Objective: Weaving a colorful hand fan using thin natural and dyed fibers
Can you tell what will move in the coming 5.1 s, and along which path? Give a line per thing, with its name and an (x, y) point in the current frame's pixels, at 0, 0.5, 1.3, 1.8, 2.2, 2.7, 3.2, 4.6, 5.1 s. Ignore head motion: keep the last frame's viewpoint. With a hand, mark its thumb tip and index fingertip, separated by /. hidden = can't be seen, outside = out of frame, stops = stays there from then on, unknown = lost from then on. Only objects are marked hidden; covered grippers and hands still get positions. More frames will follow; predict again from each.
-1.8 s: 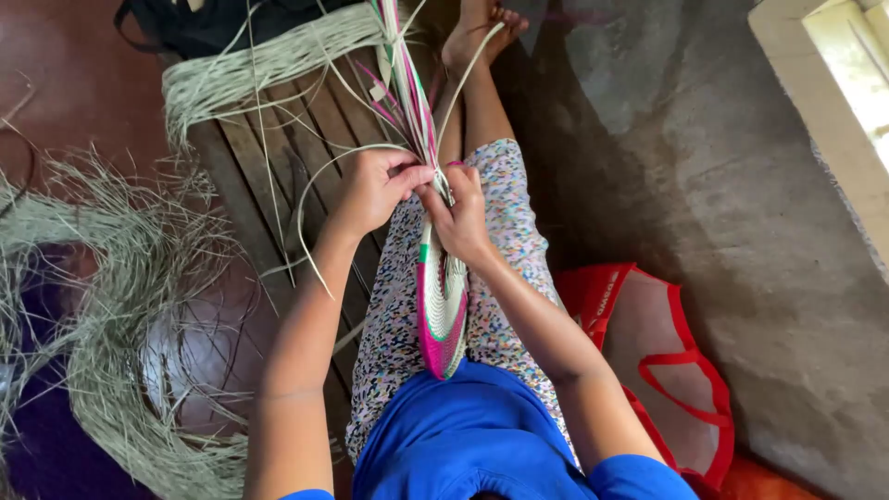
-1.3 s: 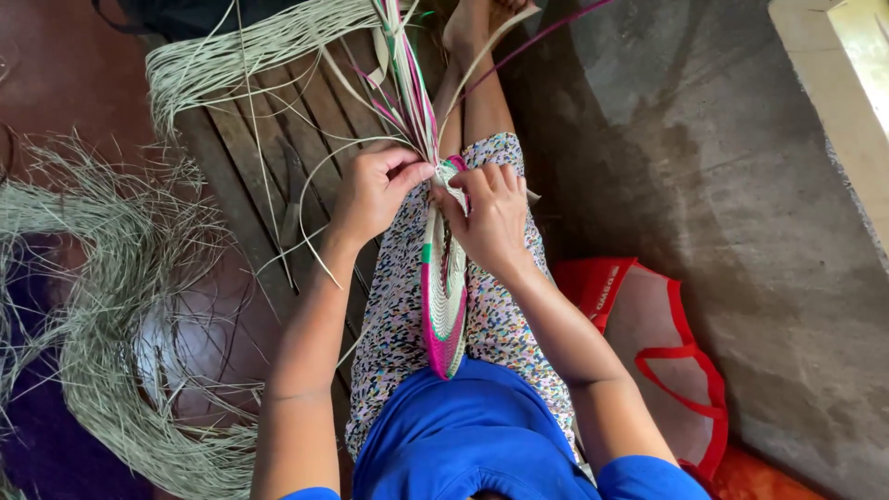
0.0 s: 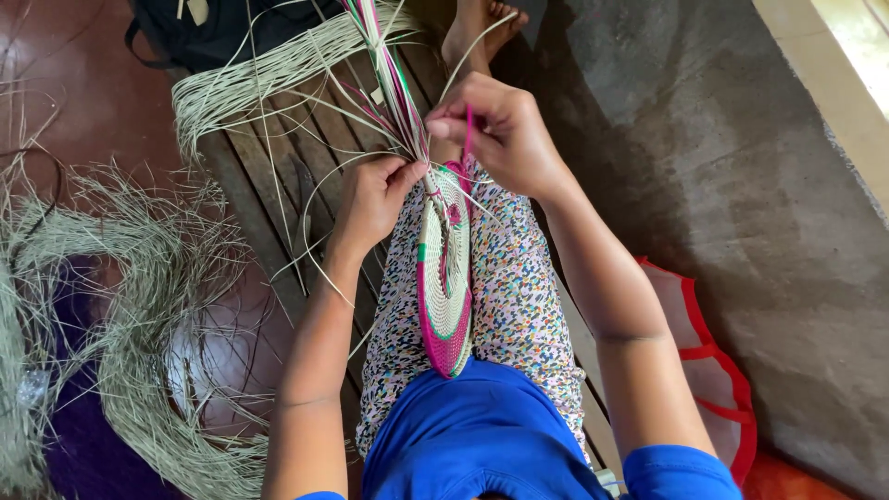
woven pink, green and cream hand fan: (444, 264) (443, 272) (419, 272) (464, 269) (470, 281) (525, 309) (507, 307) (480, 250) (476, 260)
left hand: (422, 170)/(419, 173) (430, 166)/(406, 182) (391, 165)/(370, 188) (464, 164)/(451, 180) (483, 182)/(463, 194) (508, 188)/(474, 211) (470, 203)/(440, 216) (34, 227)/(58, 230) (477, 155)/(458, 165)
right hand: (433, 127)/(442, 128) (449, 191)/(450, 191) (404, 214)/(402, 186) (470, 170)/(504, 112) (488, 275)/(499, 281) (599, 197)/(621, 187) (434, 223)/(438, 178) (458, 148)/(477, 141) (455, 164)/(470, 154)

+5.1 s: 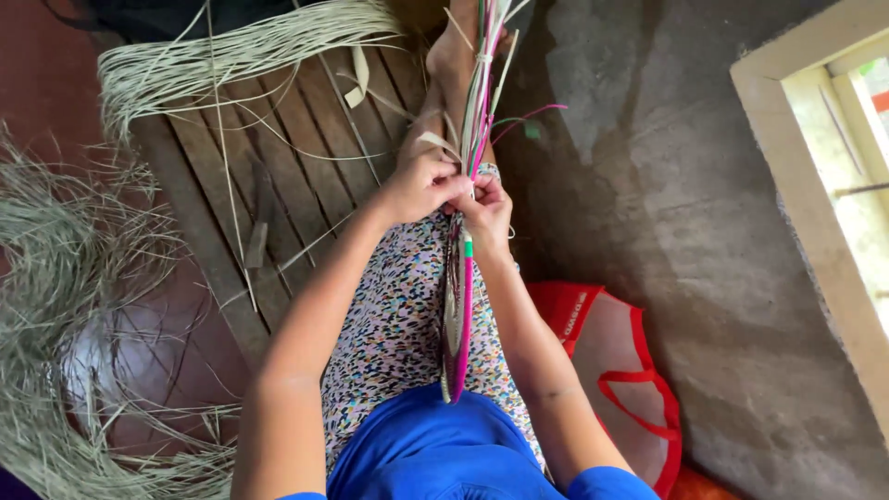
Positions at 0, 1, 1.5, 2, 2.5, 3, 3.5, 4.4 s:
woven pink, green and cream hand fan: (458, 292) (443, 278) (434, 284) (431, 283) (433, 282) (434, 295) (463, 303) (473, 311)
left hand: (472, 188)/(450, 194) (450, 183)/(426, 185) (437, 163)/(408, 186) (431, 172)/(408, 185) (441, 177)/(407, 183) (431, 203)/(411, 196) (489, 212)/(474, 212) (502, 210)/(473, 212)
right hand: (446, 192)/(462, 183) (452, 198)/(455, 212) (441, 186)/(453, 157) (424, 195)/(437, 176) (424, 194)/(445, 157) (420, 232)/(449, 217) (505, 199)/(545, 156) (657, 187)/(627, 201)

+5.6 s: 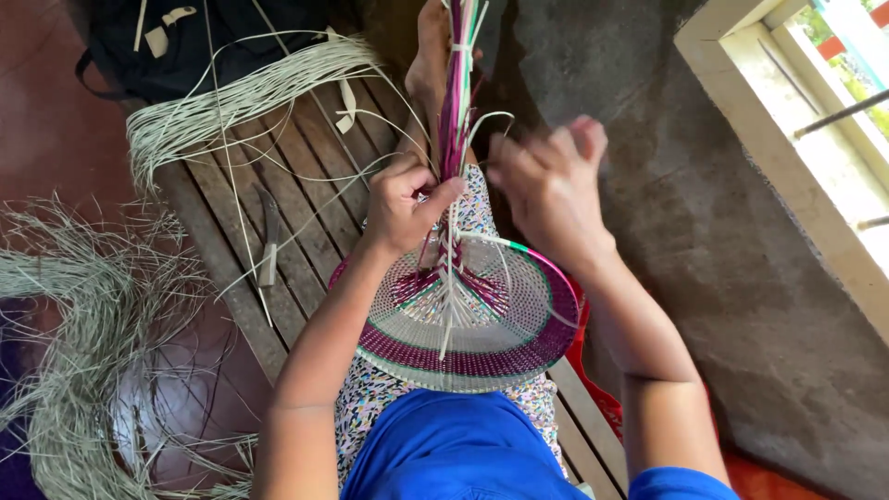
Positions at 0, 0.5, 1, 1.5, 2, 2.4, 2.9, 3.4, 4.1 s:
woven pink, green and cream hand fan: (451, 292) (462, 304) (477, 308) (405, 283) (409, 280) (407, 280) (404, 276) (400, 277) (385, 279)
left hand: (465, 184)/(431, 200) (468, 189)/(437, 202) (450, 176)/(426, 201) (397, 167)/(385, 176) (403, 173)/(387, 187) (398, 177)/(376, 190) (391, 177)/(384, 174) (386, 172)/(363, 187) (345, 182)/(335, 196)
right hand: (485, 168)/(490, 142) (488, 219)/(478, 219) (416, 230)/(431, 181) (383, 173)/(400, 156) (389, 140)/(400, 130) (425, 189)/(425, 204) (481, 92)/(481, 104) (455, 217)/(452, 202) (419, 151)/(426, 160)

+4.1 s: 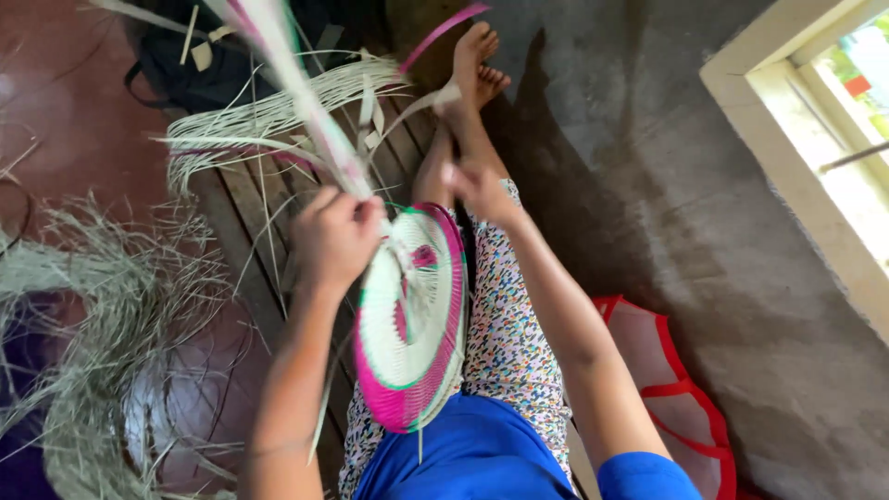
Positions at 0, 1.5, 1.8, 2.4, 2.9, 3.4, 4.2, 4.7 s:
woven pink, green and cream hand fan: (408, 299) (454, 299) (441, 301) (447, 303) (451, 306) (453, 299) (450, 305) (445, 321)
left hand: (375, 202)/(365, 215) (458, 185)/(436, 199) (457, 166)/(440, 108) (449, 189)/(438, 196) (443, 192)/(431, 199) (449, 186)/(424, 206) (449, 196)/(422, 204) (432, 195)/(413, 216)
right hand: (446, 173)/(452, 182) (475, 199)/(489, 172) (435, 141)/(442, 131) (443, 201)/(442, 201) (447, 219)/(459, 195) (459, 119)/(478, 115) (452, 159)/(459, 181) (441, 240)/(435, 233)

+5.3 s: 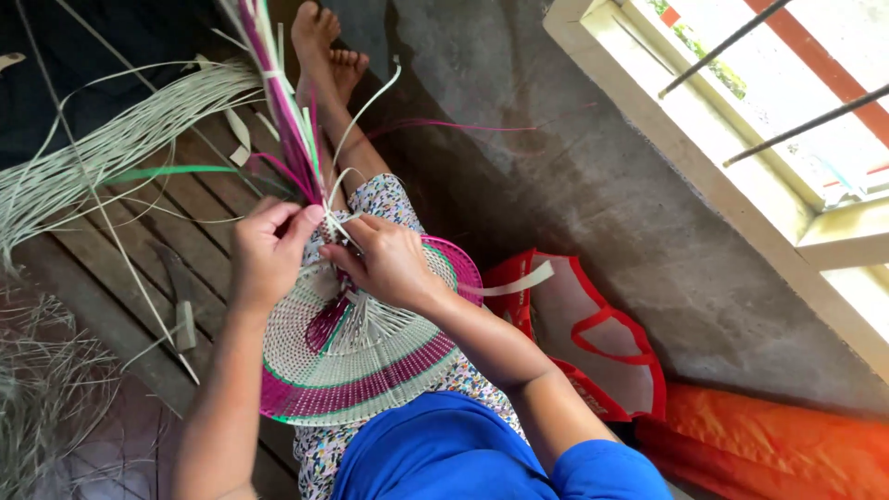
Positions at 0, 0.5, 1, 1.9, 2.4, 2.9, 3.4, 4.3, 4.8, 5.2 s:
left hand: (322, 211)/(312, 228) (353, 202)/(344, 220) (351, 200)/(345, 209) (330, 177)/(332, 217) (341, 187)/(332, 203) (354, 191)/(334, 207) (335, 183)/(325, 207) (358, 223)/(315, 228) (340, 210)/(315, 234) (329, 212)/(299, 232)
right hand: (326, 254)/(348, 243) (350, 253)/(376, 245) (345, 246)/(367, 216) (364, 163)/(367, 146) (350, 291)/(371, 298) (354, 166)/(360, 131) (362, 248)/(382, 251) (389, 155)/(384, 164) (362, 182)/(352, 141) (409, 338)/(409, 335)

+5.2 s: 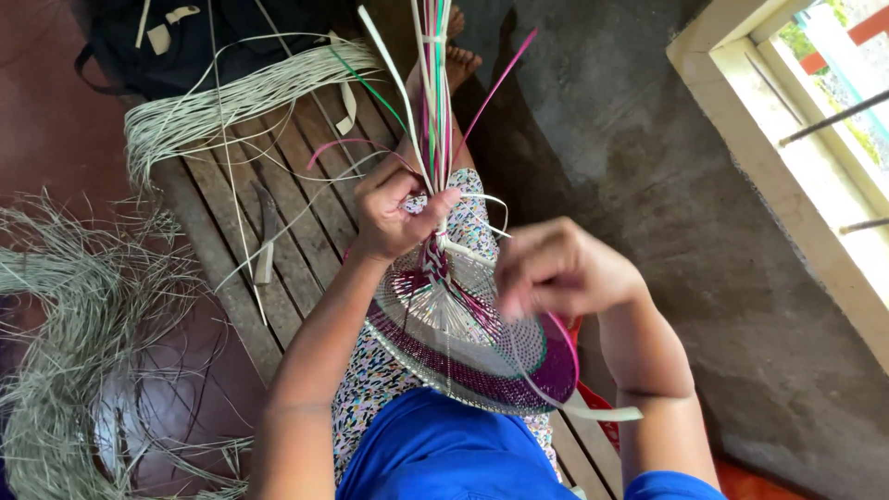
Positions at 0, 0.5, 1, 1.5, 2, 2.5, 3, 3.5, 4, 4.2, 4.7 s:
woven pink, green and cream hand fan: (456, 306) (485, 313) (448, 323) (393, 293) (397, 300) stops
left hand: (462, 189)/(427, 201) (472, 199)/(448, 202) (381, 226)/(362, 225) (374, 197)/(371, 196) (368, 186)/(362, 198) (388, 199)/(379, 203) (384, 189)/(380, 193) (388, 191)/(386, 196) (403, 200)/(383, 199) (387, 195)/(379, 199) (393, 190)/(375, 200)
right hand: (506, 318)/(505, 316) (515, 178)/(501, 209) (380, 261)/(381, 197) (375, 208)/(389, 177) (365, 214)/(379, 174) (403, 162)/(386, 155) (376, 177)/(376, 167) (346, 108)/(370, 113) (415, 33)/(437, 66) (410, 103)/(433, 135) (479, 260)/(475, 253)

